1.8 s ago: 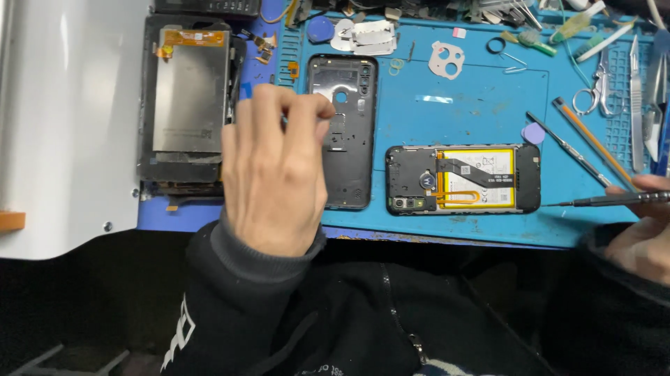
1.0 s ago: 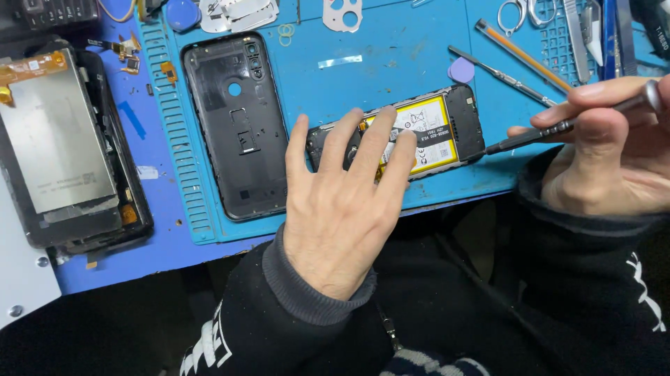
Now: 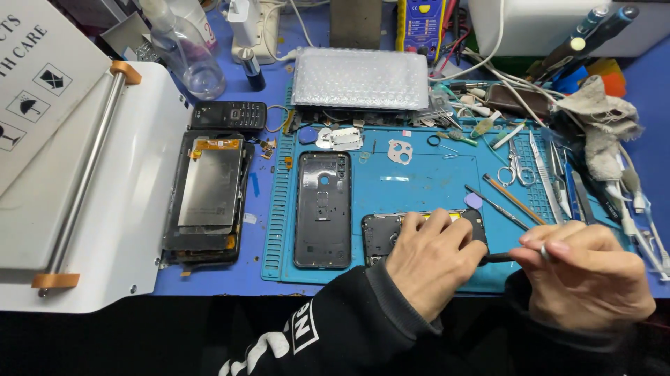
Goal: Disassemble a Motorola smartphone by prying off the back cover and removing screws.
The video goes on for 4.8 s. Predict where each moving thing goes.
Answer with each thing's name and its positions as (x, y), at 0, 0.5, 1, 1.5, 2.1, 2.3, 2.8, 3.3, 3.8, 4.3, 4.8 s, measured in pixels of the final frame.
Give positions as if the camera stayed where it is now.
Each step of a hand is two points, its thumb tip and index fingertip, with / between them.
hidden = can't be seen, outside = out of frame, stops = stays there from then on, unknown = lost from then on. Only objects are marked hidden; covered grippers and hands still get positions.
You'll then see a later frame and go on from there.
black precision screwdriver: (513, 256) (511, 257) (512, 248) (519, 257) (523, 249) (551, 251) (553, 243) (557, 252) (562, 252) (548, 245) (547, 245)
left hand: (466, 261)/(469, 254) (465, 262)/(461, 259) (464, 263)/(463, 258) (470, 262)/(466, 258) (475, 259)/(469, 257) (479, 261)/(469, 263) (479, 256)/(469, 253) (302, 216)/(303, 212) (308, 214)/(313, 204) (316, 215)/(320, 206) (319, 218)/(325, 200)
right hand: (523, 252)/(567, 245) (528, 249)/(561, 240) (545, 233)/(547, 223) (543, 256)/(561, 241) (556, 251)/(571, 227) (578, 246)/(615, 229) (582, 237)/(618, 221) (604, 250)/(584, 236) (601, 250)/(584, 245) (584, 232)/(578, 228) (584, 235)/(615, 220)

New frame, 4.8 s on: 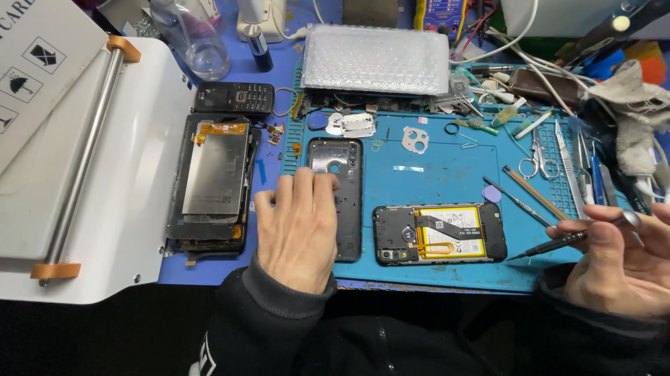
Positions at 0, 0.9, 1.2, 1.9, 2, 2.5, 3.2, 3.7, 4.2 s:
opened Motorola smartphone: (439, 234) (432, 242) (435, 241) (434, 246) stops
black precision screwdriver: (566, 240) (577, 223) (570, 230) (527, 220) (537, 207) (532, 212) (535, 218) stops
left hand: (325, 207)/(332, 189) (451, 272)/(462, 217) (449, 273)/(459, 227) (490, 247)/(495, 217) (522, 239)/(524, 197) (535, 236)/(512, 209) (479, 233)/(485, 225) stops
right hand: (608, 232)/(643, 216) (626, 234)/(619, 218) (610, 235)/(603, 229) (555, 220)/(582, 214) (540, 216)/(572, 211) (551, 205)/(585, 197) (563, 209)/(589, 198) (569, 209)/(586, 197) (575, 213)/(587, 200)

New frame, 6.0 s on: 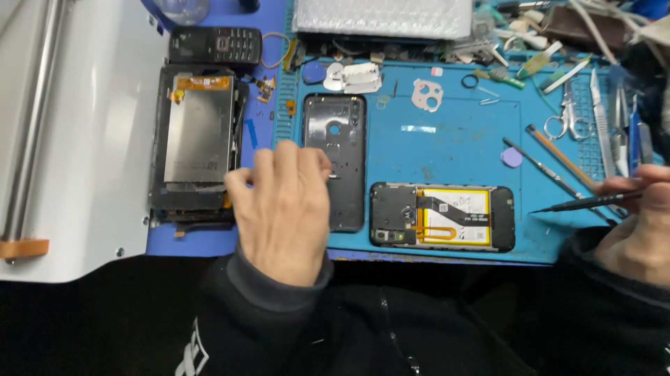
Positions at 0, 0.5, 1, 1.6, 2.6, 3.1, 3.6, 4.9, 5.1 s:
black precision screwdriver: (595, 202) hidden hidden (568, 195) (571, 180) (548, 166) (532, 168) (538, 174) (544, 165)
left hand: (322, 170)/(321, 166) (318, 169)/(318, 165) (341, 177)/(332, 151) (470, 243)/(464, 184) (469, 241)/(463, 185) (520, 199)/(524, 156) (543, 188)/(525, 155) (478, 193)/(485, 185) (480, 189)/(485, 184)

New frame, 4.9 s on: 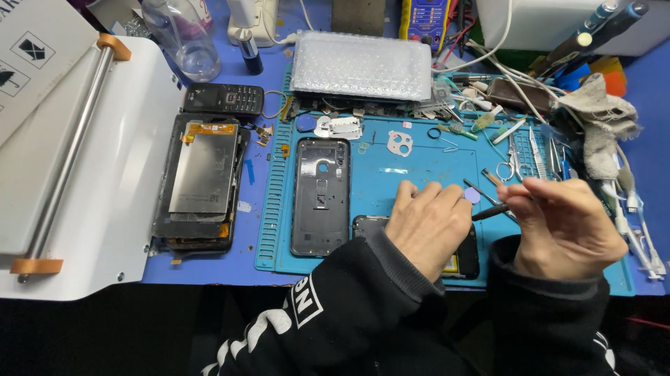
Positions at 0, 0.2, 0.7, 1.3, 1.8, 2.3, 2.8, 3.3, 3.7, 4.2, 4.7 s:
black precision screwdriver: (495, 210) (498, 202) (501, 212) (501, 208) (504, 202) (550, 213) (554, 216) (555, 222) (556, 234) (571, 248) (524, 236)
left hand: (450, 227)/(455, 220) (451, 224)/(455, 219) (450, 226)/(456, 220) (451, 224)/(455, 221) (451, 225)/(455, 221) (470, 229)/(460, 238) (362, 204)/(365, 200) (323, 193)/(321, 192) (333, 199)/(337, 200) (315, 213)/(324, 193) (451, 277)/(446, 224)
right hand: (514, 192)/(537, 178) (517, 192)/(535, 172) (524, 192)/(547, 185) (525, 196)/(541, 183) (531, 192)/(541, 175) (578, 199)/(618, 189) (589, 204)/(596, 193) (598, 227)/(577, 209) (591, 244)/(586, 217) (577, 239)/(560, 225) (520, 232)/(517, 215)

